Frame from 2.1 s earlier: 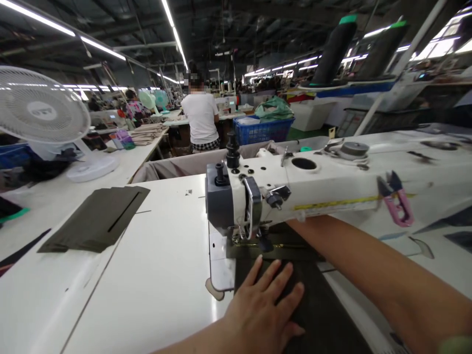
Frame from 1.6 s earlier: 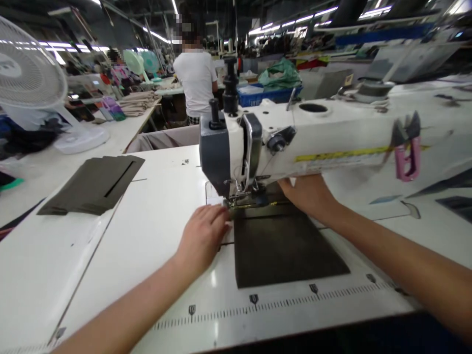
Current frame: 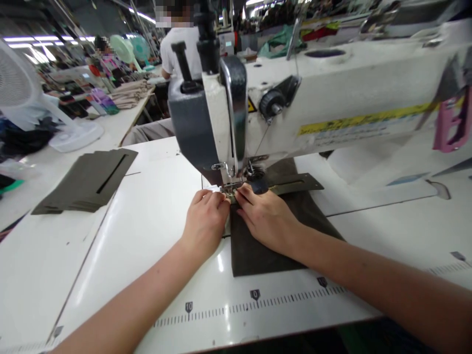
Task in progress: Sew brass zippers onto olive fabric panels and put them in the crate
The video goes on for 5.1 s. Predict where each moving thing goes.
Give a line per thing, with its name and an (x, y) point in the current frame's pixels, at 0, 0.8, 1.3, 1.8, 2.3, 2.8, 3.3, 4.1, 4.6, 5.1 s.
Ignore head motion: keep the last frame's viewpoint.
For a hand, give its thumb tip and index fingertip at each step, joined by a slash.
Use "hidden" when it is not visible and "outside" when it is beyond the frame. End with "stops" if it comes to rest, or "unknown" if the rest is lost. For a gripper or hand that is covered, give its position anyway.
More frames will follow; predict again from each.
olive fabric panel with brass zipper and slotted facing: (279, 216) (273, 219) (262, 232) (246, 254) (266, 274) (284, 230) (272, 247) (276, 246) (275, 247) (275, 240)
left hand: (228, 205)/(228, 206) (223, 201)/(226, 205) (222, 213)/(226, 210) (218, 226)/(228, 219) (244, 229)/(243, 226) (232, 204)/(223, 206) (227, 265)/(232, 268) (225, 236)/(235, 226) (227, 230)/(241, 216) (225, 225)/(238, 212)
right hand: (240, 208)/(235, 196) (240, 198)/(233, 197) (254, 214)/(253, 202) (270, 285)/(250, 260) (263, 225)/(291, 253) (217, 268)/(218, 232) (264, 197)/(259, 182) (281, 177)/(287, 184) (247, 217)/(235, 201) (246, 213)/(234, 199)

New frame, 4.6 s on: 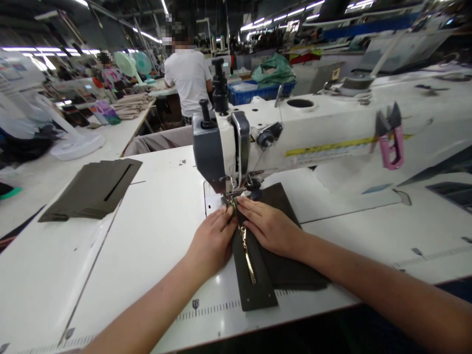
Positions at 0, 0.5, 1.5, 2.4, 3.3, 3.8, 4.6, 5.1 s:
olive fabric panel with brass zipper and slotted facing: (271, 248) (272, 242) (271, 234) (262, 212) (255, 208) (258, 208) (257, 204) (256, 196)
left hand: (229, 234)/(241, 221) (228, 229)/(238, 218) (232, 234)/(240, 227) (229, 217)/(236, 212) (219, 233)/(231, 211) (225, 232)/(238, 221) (227, 229)/(236, 224) (228, 217)/(234, 214)
right hand: (247, 222)/(235, 208) (245, 219)/(235, 206) (260, 281)/(242, 266) (246, 237)/(232, 228) (235, 202)/(236, 206) (241, 249)/(236, 222) (243, 227)/(232, 223) (239, 216)/(230, 214)

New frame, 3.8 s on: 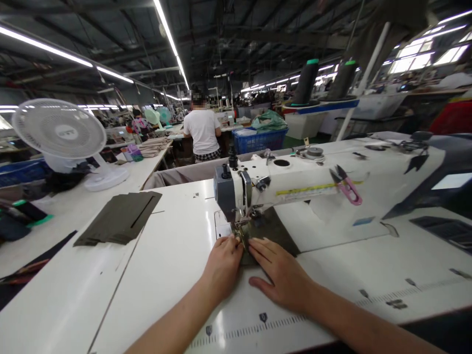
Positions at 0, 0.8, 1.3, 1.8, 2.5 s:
olive fabric panel with brass zipper and slotted facing: (264, 236) (264, 232) (262, 225) (261, 225) (258, 225)
left hand: (237, 258)/(247, 247) (238, 255)/(246, 251) (239, 244)/(244, 241) (237, 249)/(243, 249) (237, 239)/(240, 240)
right hand: (252, 274)/(246, 248) (252, 252)/(243, 249) (249, 242)/(241, 241) (249, 245)/(244, 242) (247, 237)/(242, 239)

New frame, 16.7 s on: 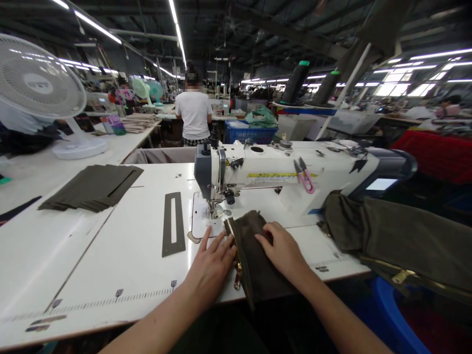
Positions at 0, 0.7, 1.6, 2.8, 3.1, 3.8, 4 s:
olive fabric panel with brass zipper: (260, 258) (254, 249) (252, 243) (249, 251) (251, 259) (248, 259) (247, 253)
olive slotted facing strip: (173, 223) (173, 223) (173, 223) (192, 270) (204, 271) (223, 267) (223, 261)
left hand: (232, 258)/(239, 249) (240, 284)/(225, 225) (236, 283)/(225, 228) (174, 258)/(190, 247) (194, 239)/(206, 230) (211, 239)/(216, 240) (211, 239)/(215, 239)
right hand: (262, 232)/(265, 235) (255, 207)/(258, 210) (225, 261)/(225, 269) (228, 239)/(220, 226) (227, 244)/(219, 228) (226, 234)/(220, 219) (221, 235)/(216, 219)

